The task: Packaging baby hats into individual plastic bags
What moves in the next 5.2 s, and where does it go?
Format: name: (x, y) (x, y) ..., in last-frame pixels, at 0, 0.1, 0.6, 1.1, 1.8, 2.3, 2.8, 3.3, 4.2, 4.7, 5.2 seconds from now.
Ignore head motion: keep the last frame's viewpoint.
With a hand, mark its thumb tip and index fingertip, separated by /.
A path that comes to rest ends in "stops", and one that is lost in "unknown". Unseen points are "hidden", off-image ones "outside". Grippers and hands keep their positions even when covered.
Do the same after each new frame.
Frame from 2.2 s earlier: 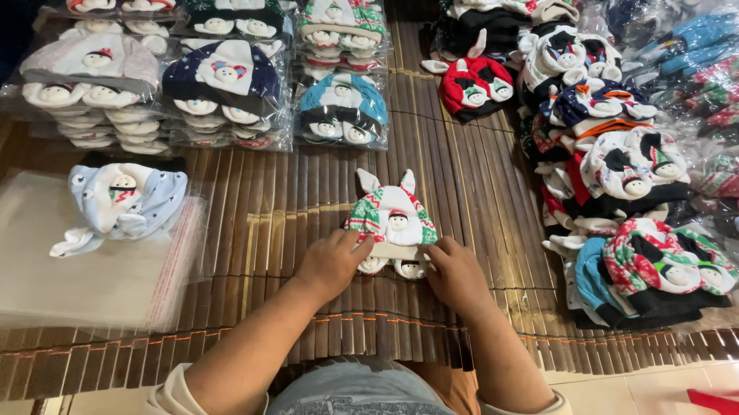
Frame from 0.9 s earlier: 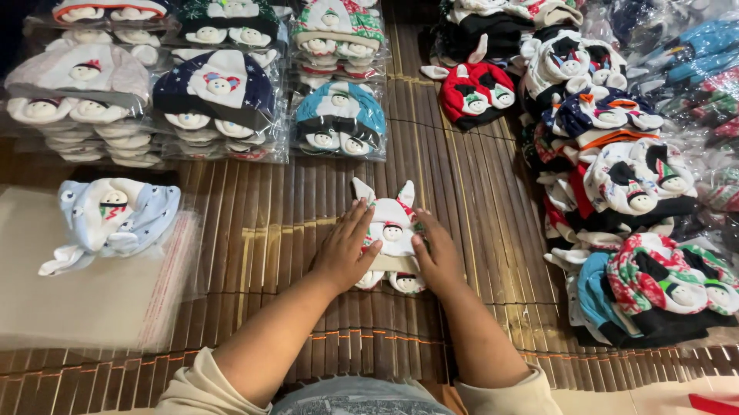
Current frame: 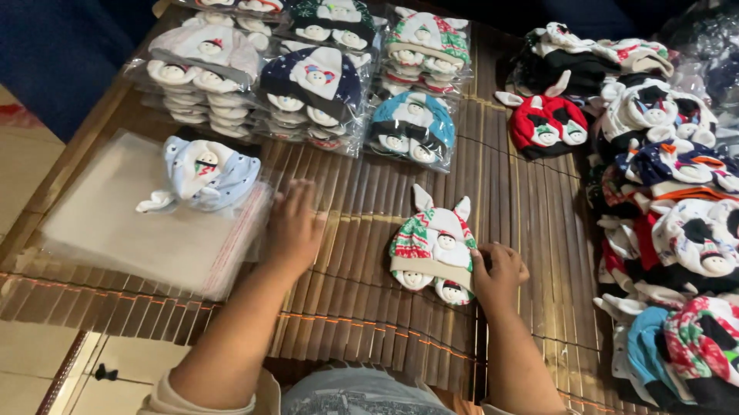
red, green and white patterned baby hat with ears and matching booties: (434, 244) (434, 244) (434, 244) (434, 244) (434, 244) (434, 244) (434, 244) (429, 244) (460, 256) (463, 258) (465, 253)
clear plastic bag: hidden hidden hidden hidden (152, 217) (257, 232) (325, 246) (323, 237) (342, 238) (343, 231) (346, 225)
left hand: (324, 218)/(316, 183) (280, 220)/(272, 190) (240, 249)/(235, 229) (235, 234)/(233, 225) (243, 223)/(236, 213) (253, 225)/(238, 205) (307, 241)/(295, 210) (342, 235)/(353, 214) (360, 258)/(385, 235) (397, 274)/(414, 254) (425, 296)/(458, 275)
right hand: (474, 253)/(478, 249) (475, 252)/(479, 249) (481, 252)/(490, 244) (294, 251)/(290, 228) (260, 215)/(251, 217) (333, 209)/(322, 214) (392, 242)/(390, 235) (456, 257)/(480, 261) (482, 266)/(505, 259) (473, 271)/(499, 251) (473, 272)/(505, 254)

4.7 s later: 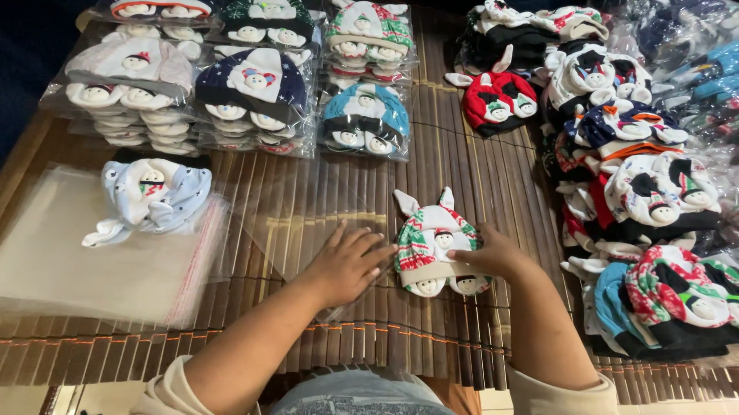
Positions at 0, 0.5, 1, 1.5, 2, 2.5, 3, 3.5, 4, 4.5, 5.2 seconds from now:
red, green and white patterned baby hat with ears and matching booties: (440, 244) (440, 239) (428, 223) (431, 235) (428, 239) (437, 236) (465, 263) (417, 303) (425, 300) (436, 279) (397, 275)
clear plastic bag: (314, 236) (316, 230) (316, 230) (316, 230) (319, 232) (331, 228) (333, 228) (336, 222) (337, 219) (332, 226) (367, 243)
left hand: (376, 271)/(390, 248) (407, 288)/(436, 262) (426, 268)/(424, 264) (414, 272)/(419, 267) (367, 295)/(359, 266) (365, 307)/(362, 279) (361, 267)/(365, 257) (354, 263)/(362, 244) (350, 266)/(361, 246) (361, 272)/(368, 249) (387, 283)/(397, 264)
right hand: (451, 256)/(473, 233) (451, 257)/(480, 234) (446, 251)/(451, 231) (426, 290)/(431, 255) (433, 285)/(431, 259) (444, 278)/(453, 252) (488, 309)/(500, 268) (453, 331)/(443, 287) (459, 318)/(445, 274) (457, 298)/(462, 259) (408, 315)/(432, 275)

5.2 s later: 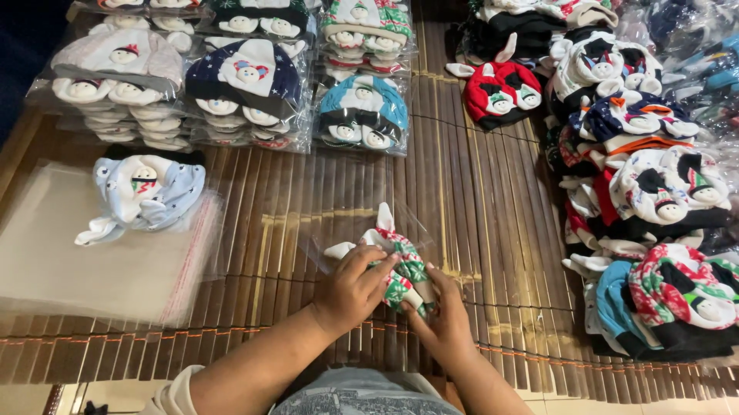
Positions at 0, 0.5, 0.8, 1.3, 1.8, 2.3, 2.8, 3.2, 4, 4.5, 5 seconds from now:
red, green and white patterned baby hat with ears and matching booties: (396, 267) (398, 240) (388, 239) (392, 234) (391, 220) (398, 225) (395, 219) (391, 206) stops
clear plastic bag: (364, 236) (377, 229) (375, 229) (381, 229) (384, 228) (393, 234) (394, 227) (390, 226) (395, 226) (402, 230) (401, 236)
left hand: (385, 276)/(395, 256) (418, 278)/(425, 255) (422, 285)/(432, 264) (418, 287)/(429, 253) (425, 297)/(436, 259) (427, 298)/(439, 261) (431, 303)/(449, 274) (430, 302)/(449, 275) (420, 314)/(436, 272) (351, 244)/(336, 222) (347, 243)/(334, 218)
right hand: (406, 308)/(431, 267) (409, 297)/(441, 273) (407, 292)/(419, 269) (412, 300)/(425, 276) (404, 296)/(413, 270) (419, 294)/(424, 268) (408, 284)/(404, 255) (394, 252)/(385, 233) (407, 302)/(400, 271) (473, 230)/(471, 232) (456, 239)/(457, 242)

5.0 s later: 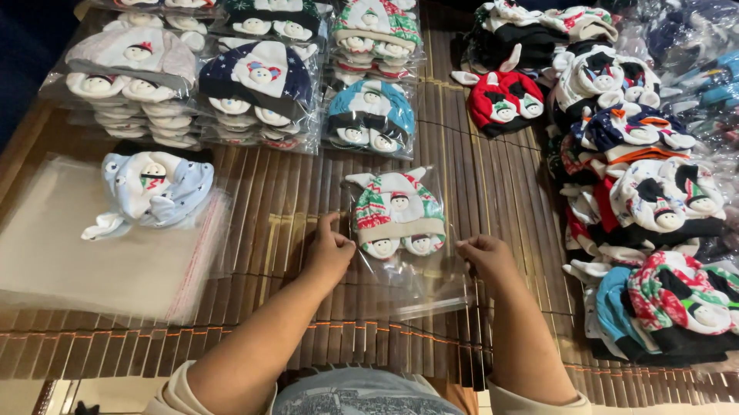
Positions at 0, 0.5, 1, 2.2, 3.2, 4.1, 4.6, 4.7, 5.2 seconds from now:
clear plastic bag: (404, 242) (400, 258) stops
left hand: (351, 248)/(338, 223) (389, 230)/(390, 196) (391, 238)/(398, 195) (391, 266)/(397, 218) (378, 281)/(386, 225) (393, 230)/(390, 186) (395, 229)/(393, 185) (390, 227)/(386, 185) (340, 264)/(332, 270)
right hand: (459, 247)/(460, 249) (430, 226)/(438, 206) (398, 228)/(403, 194) (411, 276)/(414, 217) (421, 289)/(418, 231) (395, 226)/(402, 195) (399, 227)/(409, 195) (411, 228)/(425, 197) (452, 285)/(450, 290)

